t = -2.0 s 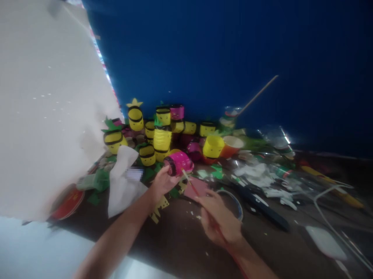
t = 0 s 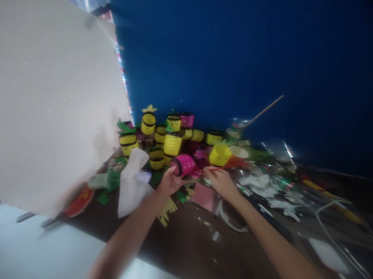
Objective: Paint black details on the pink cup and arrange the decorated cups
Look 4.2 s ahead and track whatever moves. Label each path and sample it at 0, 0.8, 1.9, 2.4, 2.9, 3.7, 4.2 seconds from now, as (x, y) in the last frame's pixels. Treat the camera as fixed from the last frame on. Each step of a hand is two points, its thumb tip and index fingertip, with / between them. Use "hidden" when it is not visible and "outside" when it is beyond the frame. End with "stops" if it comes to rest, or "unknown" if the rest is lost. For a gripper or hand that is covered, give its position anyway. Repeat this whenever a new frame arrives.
pink cup with black rim: (184, 165) (184, 166) (184, 165) (184, 173) (160, 188) (141, 212) (147, 221)
long red paintbrush: (230, 169) (220, 150) (222, 149) (240, 158) (249, 162) (252, 163) (255, 169)
left hand: (176, 166)/(183, 162) (176, 167)/(183, 162) (176, 167)/(183, 162) (175, 173)/(185, 166) (151, 189)/(162, 184) (137, 212)/(143, 206) (138, 217)/(148, 209)
right hand: (206, 169)/(201, 173) (202, 161)/(204, 169) (206, 153)/(208, 166) (222, 156)/(221, 168) (230, 159)/(230, 172) (233, 161)/(231, 172) (237, 165)/(232, 171)

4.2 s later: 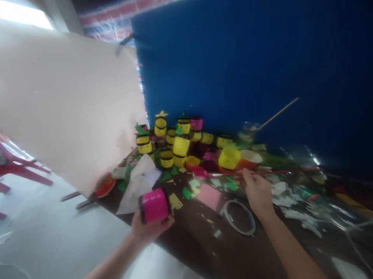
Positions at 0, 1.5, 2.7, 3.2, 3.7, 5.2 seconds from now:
pink cup with black rim: (154, 206) (192, 169) stops
long red paintbrush: (259, 172) (222, 216) (224, 218) (225, 218) (229, 217) (231, 223)
left hand: (147, 202)/(156, 197) (185, 167)/(193, 163) (186, 169)/(193, 164) (187, 172)/(194, 165) (187, 170)/(194, 165) (186, 168)/(194, 165)
right hand: (241, 167)/(237, 174) (213, 207)/(209, 199) (217, 206)/(213, 201) (217, 206)/(213, 201) (220, 206)/(217, 202) (221, 210)/(217, 207)

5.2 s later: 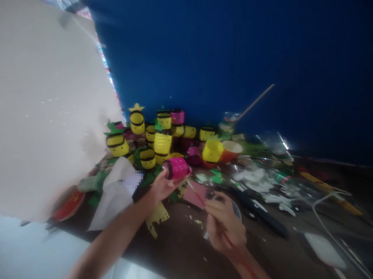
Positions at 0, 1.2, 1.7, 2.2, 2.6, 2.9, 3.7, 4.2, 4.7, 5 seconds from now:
pink cup with black rim: (175, 169) (177, 169) (176, 168) (176, 168) (173, 164) (173, 168) (175, 169) (170, 165) stops
long red paintbrush: (220, 228) (210, 223) (206, 227) (204, 228) (214, 225) (221, 222) (220, 223) (233, 210) (219, 176) (210, 166)
left hand: (169, 167)/(177, 163) (169, 168)/(179, 165) (168, 166)/(178, 162) (167, 165)/(179, 161) (165, 165)/(176, 164) (168, 168)/(179, 166) (169, 169)/(180, 170) (164, 164)/(175, 165) stops
right hand: (209, 212)/(204, 211) (200, 208)/(194, 204) (196, 210)/(190, 207) (195, 213)/(188, 208) (202, 209)/(196, 205) (211, 206)/(206, 201) (210, 208)/(203, 203) (214, 186)/(213, 182) (195, 169)/(194, 173) (192, 167)/(193, 174)

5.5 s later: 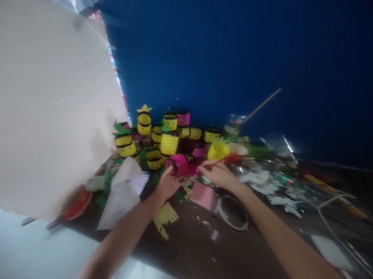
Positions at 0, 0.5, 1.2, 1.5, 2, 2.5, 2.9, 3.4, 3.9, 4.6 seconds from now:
long red paintbrush: (215, 163) (217, 158) (234, 170) (250, 201) (229, 219) (229, 222) (229, 222) (223, 221) (226, 222) (227, 220)
left hand: (173, 165)/(181, 164) (173, 165)/(181, 164) (173, 164)/(180, 167) (174, 165)/(181, 170) (178, 168)/(179, 175) stops
right hand: (200, 166)/(201, 173) (199, 163)/(199, 170) (212, 164)/(212, 172) (224, 182)/(220, 180) (213, 203)/(207, 194) (216, 208)/(209, 201) (215, 208)/(207, 201) (210, 205)/(207, 201) (213, 204)/(208, 201) (212, 202)/(208, 200)

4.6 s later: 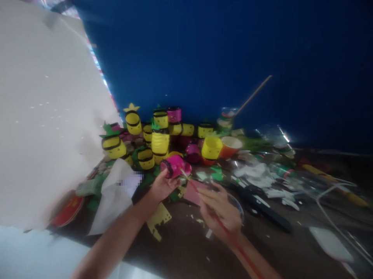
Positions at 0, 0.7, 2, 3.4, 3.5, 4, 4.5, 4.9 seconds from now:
long red paintbrush: (217, 219) (217, 220) (219, 220) (235, 195) (233, 193) (208, 164) (199, 149) (201, 141)
left hand: (169, 167)/(169, 175) (168, 166)/(171, 173) (168, 166)/(172, 172) (165, 164)/(172, 167) (164, 163)/(172, 165) (165, 163)/(170, 165) stops
right hand: (202, 199)/(197, 198) (201, 199)/(196, 201) (202, 198)/(197, 197) (213, 180)/(210, 178) (208, 177)/(206, 174) (190, 164)/(192, 168) (184, 157)/(187, 165) (186, 152)/(189, 160)

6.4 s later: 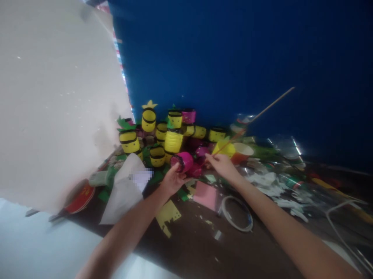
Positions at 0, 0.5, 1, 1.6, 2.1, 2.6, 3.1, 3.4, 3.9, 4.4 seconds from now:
pink cup with black rim: (182, 162) (182, 162) (183, 163) (184, 164) (184, 164) (186, 166) stops
long red paintbrush: (224, 146) (225, 145) (250, 173) (235, 219) (235, 222) (235, 220) (239, 223) (244, 226) (245, 227) (239, 223)
left hand: (178, 163)/(182, 167) (179, 162)/(184, 164) (178, 162)/(184, 167) (178, 166)/(187, 169) (177, 165)/(186, 169) (180, 166)/(183, 173) (183, 171)/(182, 175) (182, 169)/(181, 174) (182, 171)/(182, 174) (181, 167)/(181, 175)
right hand: (204, 153)/(205, 164) (206, 153)/(206, 163) (243, 166)/(234, 167) (220, 200)/(215, 191) (223, 205)/(217, 201) (224, 205)/(218, 203) (226, 203)/(220, 198) (231, 207)/(225, 202) (231, 210)/(224, 208) (227, 204)/(221, 201)

